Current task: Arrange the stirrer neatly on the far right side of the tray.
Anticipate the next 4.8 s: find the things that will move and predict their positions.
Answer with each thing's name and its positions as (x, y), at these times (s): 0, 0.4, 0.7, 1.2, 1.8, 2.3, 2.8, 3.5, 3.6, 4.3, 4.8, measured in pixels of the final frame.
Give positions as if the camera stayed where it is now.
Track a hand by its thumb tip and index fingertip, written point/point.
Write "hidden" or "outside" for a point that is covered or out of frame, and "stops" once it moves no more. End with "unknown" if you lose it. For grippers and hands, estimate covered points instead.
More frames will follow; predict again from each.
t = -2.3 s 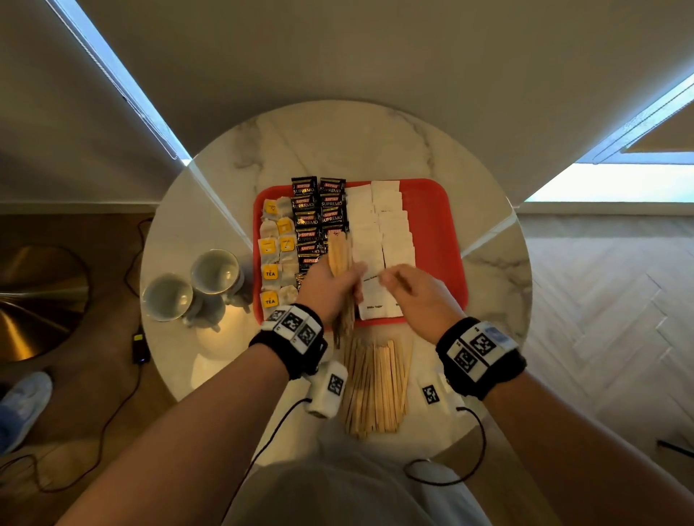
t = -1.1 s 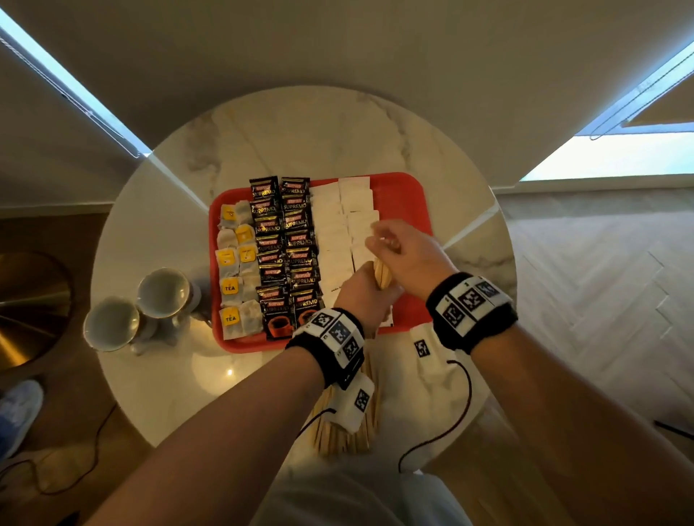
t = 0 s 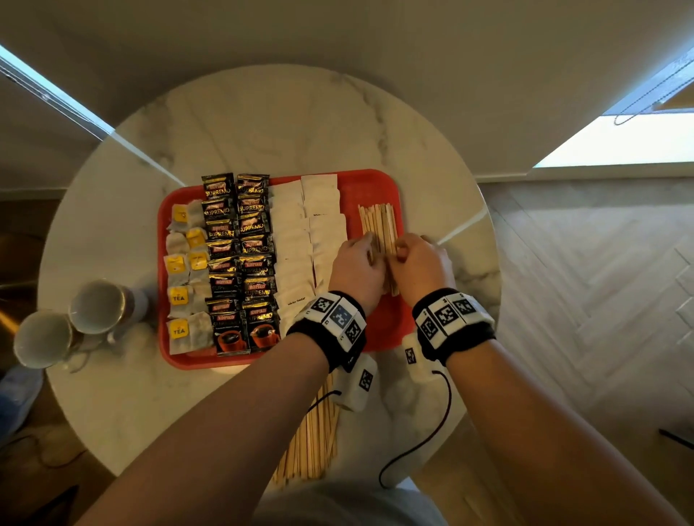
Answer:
bundle of wooden stirrers: (310, 436) (310, 436) (310, 436) (289, 403) (259, 394) (215, 389) (206, 384) (220, 385) (222, 384) (187, 381) (198, 380)
left hand: (382, 254)/(378, 239) (352, 294)/(355, 290) (278, 382)/(268, 388) (279, 426)/(271, 398) (262, 414)/(252, 396) (223, 413)/(232, 389) (214, 400)/(220, 383) (229, 377)/(240, 366) (233, 377)/(241, 367) (202, 376)/(202, 377) (214, 374)/(213, 376)
right hand: (392, 252)/(396, 243) (368, 327)/(375, 324) (334, 397)/(354, 410) (277, 421)/(276, 417) (284, 419)/(289, 412) (287, 425)/(286, 403) (307, 426)/(296, 408) (242, 417)/(242, 412) (226, 409)/(219, 403) (289, 407)/(291, 397) (299, 435)/(298, 420)

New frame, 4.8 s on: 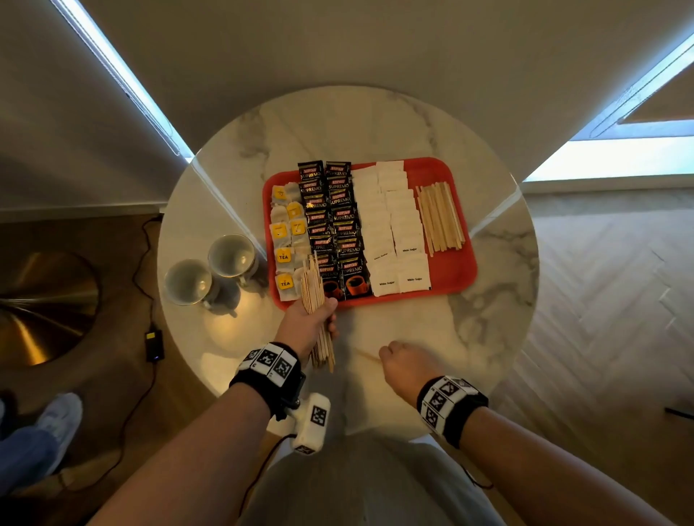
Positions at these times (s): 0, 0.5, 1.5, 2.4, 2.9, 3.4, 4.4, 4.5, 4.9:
bundle of wooden stirrers: (318, 310) (343, 298) (382, 277) (372, 224) (424, 197) (423, 199) (431, 202) stops
left hand: (333, 302)/(331, 304) (358, 285)/(364, 286) (401, 275)/(397, 274) (384, 208)/(381, 210) (441, 178)/(432, 196) (420, 197)/(415, 198) (434, 172)/(424, 162) (440, 180)/(426, 166) (439, 186)/(425, 171)
right hand: (395, 361)/(388, 354) (361, 303)/(362, 308) (393, 226)/(379, 242) (398, 248)/(399, 254) (428, 208)/(424, 202) (432, 203)/(435, 200) (434, 205)/(441, 195) (438, 208)/(441, 205) (422, 257)/(410, 247)

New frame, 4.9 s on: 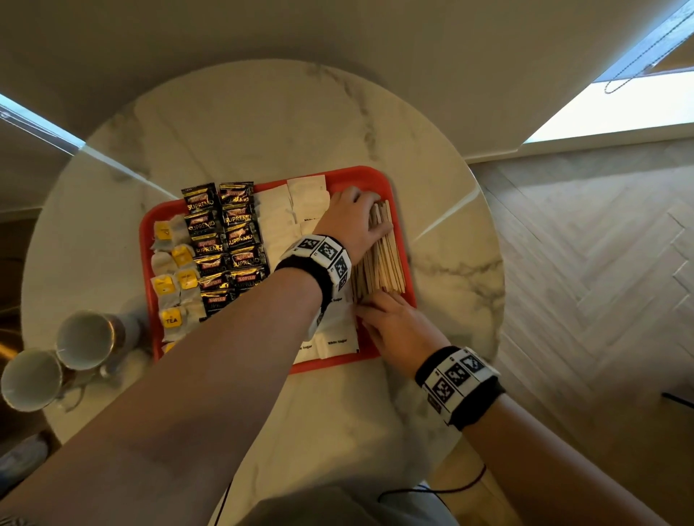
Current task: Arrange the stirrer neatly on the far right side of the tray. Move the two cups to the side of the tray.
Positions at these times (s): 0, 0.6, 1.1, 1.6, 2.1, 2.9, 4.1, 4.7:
bundle of wooden stirrers: (378, 253) (378, 252) (373, 252) (378, 253) (301, 181) stops
red tray of sachets: (276, 272) (276, 272) (276, 272) (276, 272) (280, 278) (278, 254) (197, 201) (204, 203)
left hand: (390, 222)/(375, 195) (393, 230)/(373, 195) (391, 222)/(373, 195) (392, 224)/(374, 196) (327, 290)/(322, 272) (241, 353)/(246, 335) (181, 287)/(174, 275) (100, 411)/(113, 436)
right hand: (366, 327)/(352, 309) (388, 284)/(395, 269) (381, 261)/(389, 244) (384, 323)/(372, 308) (369, 353)/(374, 342) (353, 342)/(359, 332) (266, 289)/(277, 278) (134, 385)/(155, 380)

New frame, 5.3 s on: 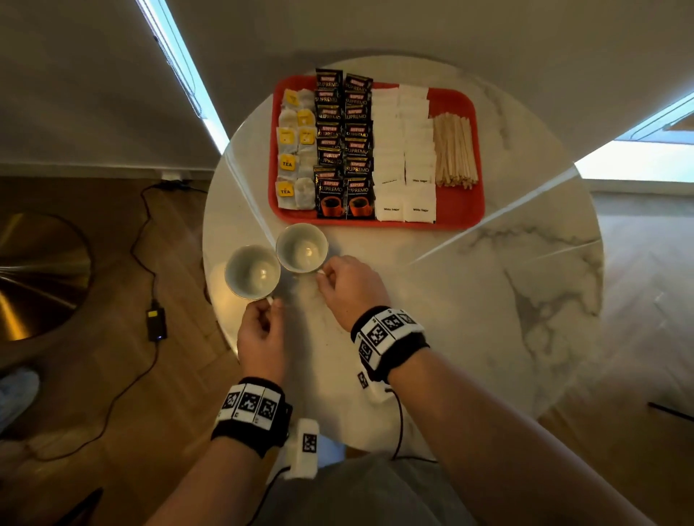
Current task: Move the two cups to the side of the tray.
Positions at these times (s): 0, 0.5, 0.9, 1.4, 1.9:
white cup: (253, 272) (300, 262) (438, 211) (537, 145) (521, 139)
white cup: (303, 248) (356, 260) (491, 223) (574, 152) (556, 141)
left hand: (278, 303)/(280, 314) (325, 293)/(323, 302) (458, 244)/(453, 255) (542, 176)/(537, 186) (526, 164)/(518, 175)
right hand: (319, 272)/(325, 280) (375, 284)/(377, 289) (504, 253)/(504, 261) (580, 176)/(578, 184) (561, 162)/(559, 169)

